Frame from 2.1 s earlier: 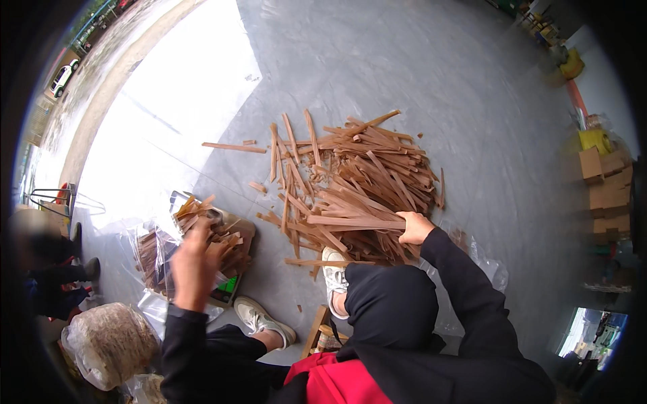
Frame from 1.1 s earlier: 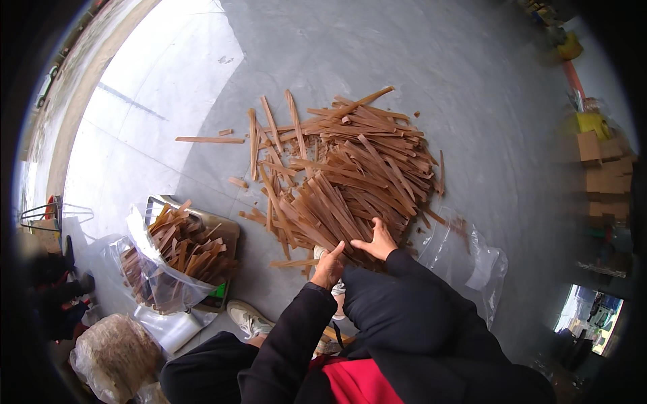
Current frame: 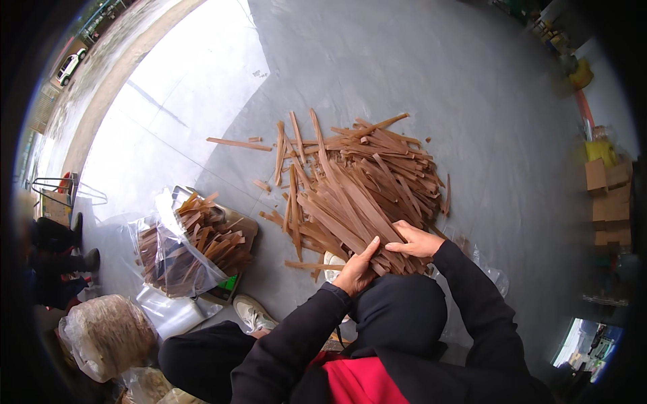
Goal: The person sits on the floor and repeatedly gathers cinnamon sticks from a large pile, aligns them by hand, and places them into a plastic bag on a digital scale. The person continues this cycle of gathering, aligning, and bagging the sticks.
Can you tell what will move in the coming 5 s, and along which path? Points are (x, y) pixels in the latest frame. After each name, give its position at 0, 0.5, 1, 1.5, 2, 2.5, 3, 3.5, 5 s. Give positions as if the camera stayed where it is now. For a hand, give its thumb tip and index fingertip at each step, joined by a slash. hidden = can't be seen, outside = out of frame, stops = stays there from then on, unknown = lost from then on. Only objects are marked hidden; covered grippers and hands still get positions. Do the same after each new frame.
bundle of brown cinnamon sticks: (356, 217) (317, 156) (270, 276) (293, 332) (253, 298) (251, 233) (284, 279) (281, 280) (267, 332)
left hand: (376, 238)/(385, 238) (359, 209)/(357, 191) (294, 322)/(287, 284) (318, 366)/(302, 335) (290, 350)/(274, 308) (267, 271)/(263, 262) (294, 283)/(288, 263) (284, 277)/(283, 263) (285, 329)/(292, 303)
right hand: (387, 247)/(388, 230) (374, 221)/(378, 180) (298, 309)/(297, 276) (314, 365)/(305, 328) (283, 319)/(278, 286) (272, 265)/(272, 250) (285, 282)/(284, 267) (288, 276)/(284, 262) (305, 319)/(293, 280)

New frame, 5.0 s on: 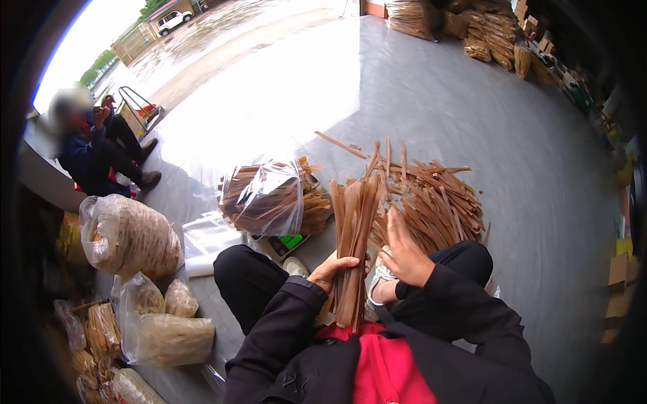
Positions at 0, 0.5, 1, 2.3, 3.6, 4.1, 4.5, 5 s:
bundle of brown cinnamon sticks: (352, 247) (372, 254) (380, 204) (270, 171) hidden hidden hidden hidden
bundle of brown cinnamon sticks: hidden hidden hidden hidden (416, 239) (419, 237) (414, 232) (402, 230)
clear plastic bag of cinnamon sticks: (266, 199) (266, 199) (261, 195) (257, 176) (284, 188) (291, 184) stops
left hand: (358, 260)/(365, 249) (367, 257)/(374, 259) (279, 185)/(276, 188) (225, 148)/(229, 143) (265, 172)/(250, 163) (309, 182)/(314, 150) (393, 248)/(388, 251) (409, 238)/(408, 243)
right hand: (381, 252)/(387, 216) (375, 251)/(358, 243) (396, 213)/(379, 190) (376, 185)/(376, 163) (426, 266)/(441, 241) (437, 258)/(438, 239) (427, 257)/(431, 240) (412, 254)/(422, 240)

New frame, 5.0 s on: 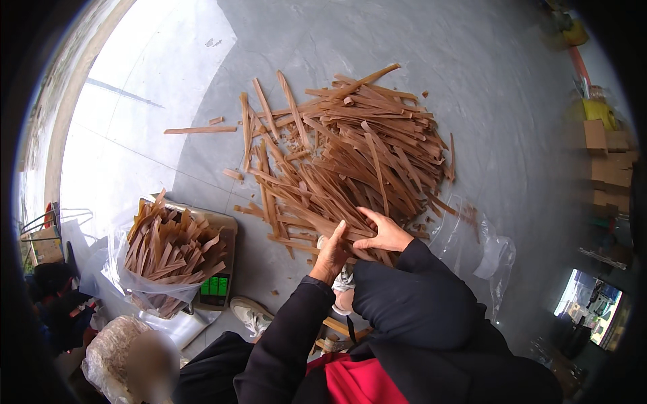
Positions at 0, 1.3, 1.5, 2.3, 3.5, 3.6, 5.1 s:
bundle of brown cinnamon sticks: (329, 210) (332, 209) (333, 211) (336, 208) (325, 211) (325, 211) (344, 221)
left hand: (343, 223)/(346, 218) (332, 224)/(338, 222) (335, 228)/(339, 228) (337, 211)/(342, 210) (300, 215)/(327, 209) (302, 213)/(329, 208) (334, 223)/(322, 186)
right hand: (356, 246)/(363, 207) (366, 225)/(362, 205) (369, 226)/(362, 204) (367, 228)/(360, 208) (356, 222)/(349, 214) (353, 216)/(348, 213) (346, 207)/(343, 180)

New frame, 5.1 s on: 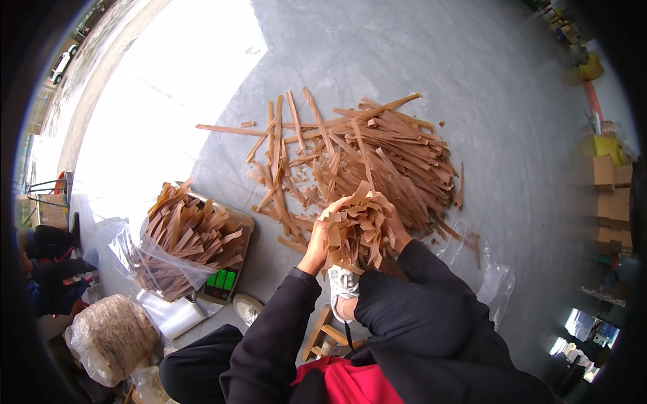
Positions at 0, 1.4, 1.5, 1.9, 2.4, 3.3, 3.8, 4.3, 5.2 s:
bundle of brown cinnamon sticks: (358, 230) (273, 311) (294, 331) (273, 339) (271, 339) (287, 333) (279, 357) (271, 277) (276, 260)
clear plastic bag of cinnamon sticks: (180, 247) (180, 247) (180, 247) (180, 247) (180, 247) (180, 247) (180, 247) (180, 247) (163, 263)
left hand: (350, 229)/(342, 195) (260, 309)/(284, 298) (276, 330)/(297, 316) (294, 365)/(293, 332) (288, 364)/(296, 325) (288, 360)/(302, 331) (262, 346)/(294, 331) (233, 269)/(296, 320) (155, 232)/(136, 223)
right hand: (361, 219)/(361, 194) (281, 311)/(284, 296) (298, 336)/(296, 307) (288, 374)/(291, 320) (294, 382)/(312, 324) (317, 358)/(280, 385) (282, 360)/(242, 361) (277, 306)/(260, 268) (267, 254)/(265, 254)

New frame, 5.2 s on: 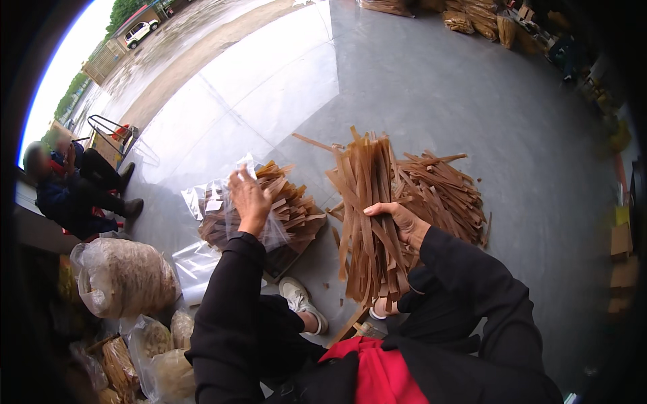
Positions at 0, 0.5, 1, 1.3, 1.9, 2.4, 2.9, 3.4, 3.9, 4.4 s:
bundle of brown cinnamon sticks: (370, 217) (375, 210) (376, 208) (379, 205) (388, 204) (387, 213) (389, 211) stops
left hand: (261, 185)/(249, 171) (359, 225)/(363, 215) (356, 226)/(350, 222) (352, 224)/(343, 220) (372, 209)/(366, 204) (370, 205)/(364, 205) (369, 197)/(363, 200) (380, 213)/(380, 203) (378, 212)/(386, 203) (349, 163)/(349, 160)
right hand: (368, 209)/(361, 213) (378, 193)/(367, 196) (375, 195)/(364, 197) (384, 190)/(372, 190) (397, 176)/(381, 179) (385, 180)/(375, 185) (386, 180)/(377, 183) (390, 176)/(379, 180) (388, 179)/(376, 184) (397, 174)/(386, 176)

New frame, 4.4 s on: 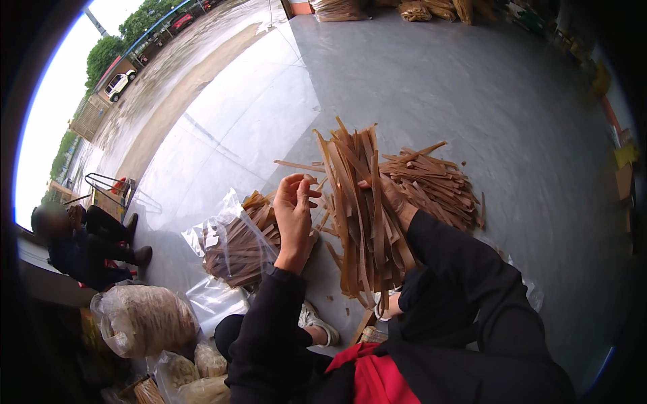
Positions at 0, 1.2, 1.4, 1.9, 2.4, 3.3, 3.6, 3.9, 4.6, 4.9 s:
bundle of brown cinnamon sticks: (364, 214) (353, 227) (348, 227) (351, 227) (333, 245) (230, 242) hidden hidden hidden hidden
clear plastic bag of cinnamon sticks: (240, 242) (240, 242) (240, 242) (240, 242) (236, 245) (221, 247) (229, 250) (239, 245) (248, 244) (248, 244)
left hand: (308, 182)/(310, 178) (332, 211)/(335, 209) (317, 206)/(334, 219) (296, 209)/(285, 203) (238, 230)/(239, 235) (224, 229)/(224, 236) (229, 232)/(227, 237) (236, 237)/(224, 235) (358, 275)/(355, 278) (366, 262)/(363, 268)
right hand: (363, 180)/(354, 185) (348, 212)/(339, 219) (346, 217)/(336, 223) (345, 216)/(341, 223) (324, 245)/(321, 242) (222, 249)/(221, 249) (249, 229)/(244, 230) (353, 195)/(341, 179) (411, 280)/(414, 263) (438, 228)/(449, 211)

